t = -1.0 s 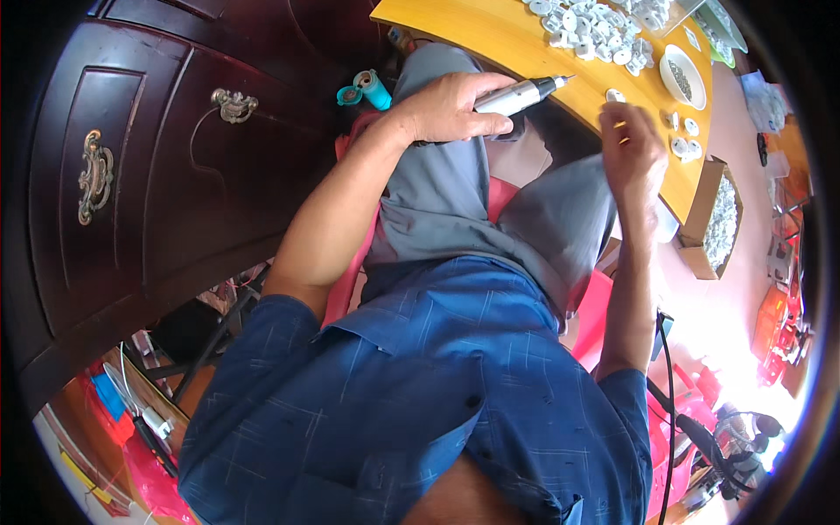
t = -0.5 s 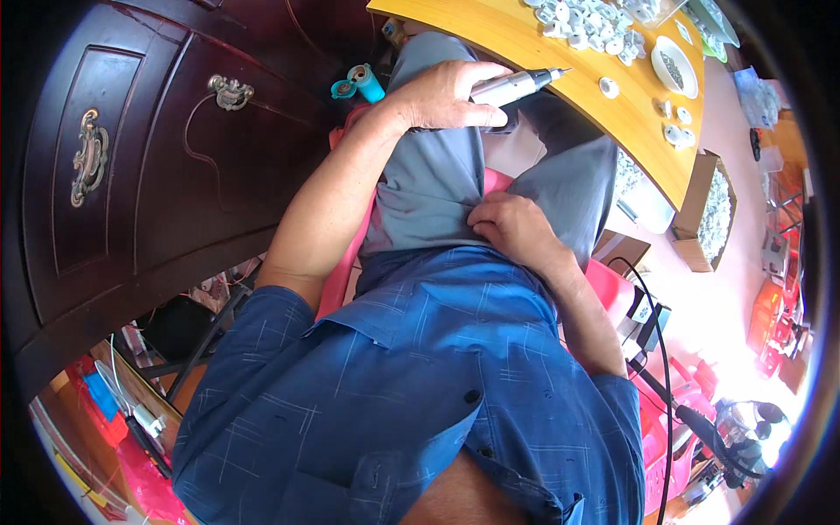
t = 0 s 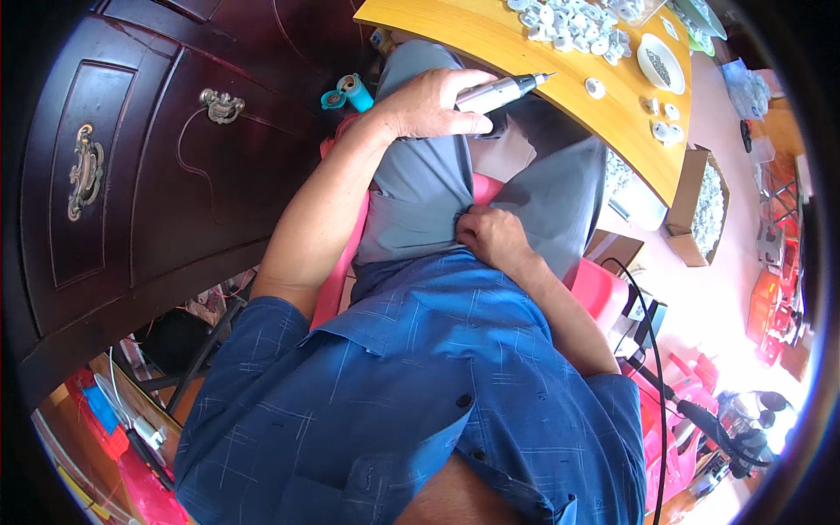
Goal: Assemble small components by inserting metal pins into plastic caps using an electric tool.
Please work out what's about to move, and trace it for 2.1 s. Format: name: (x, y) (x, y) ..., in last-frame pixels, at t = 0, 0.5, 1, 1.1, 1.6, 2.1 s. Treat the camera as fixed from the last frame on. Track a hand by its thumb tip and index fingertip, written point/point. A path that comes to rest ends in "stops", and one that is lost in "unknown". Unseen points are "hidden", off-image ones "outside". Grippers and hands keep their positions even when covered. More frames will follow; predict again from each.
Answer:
silver and black electric screwdriver: (495, 94) (487, 96) (487, 103) (490, 104) (491, 112) (493, 113)
left hand: (489, 129)/(493, 86) (481, 130)/(489, 85) (475, 137)/(492, 89) (474, 141)/(495, 92) stops
right hand: (462, 236)/(465, 234) (487, 199)/(490, 199) (563, 110)/(564, 104) (569, 100)/(572, 94) (566, 96)/(569, 88) (563, 92)/(564, 84)

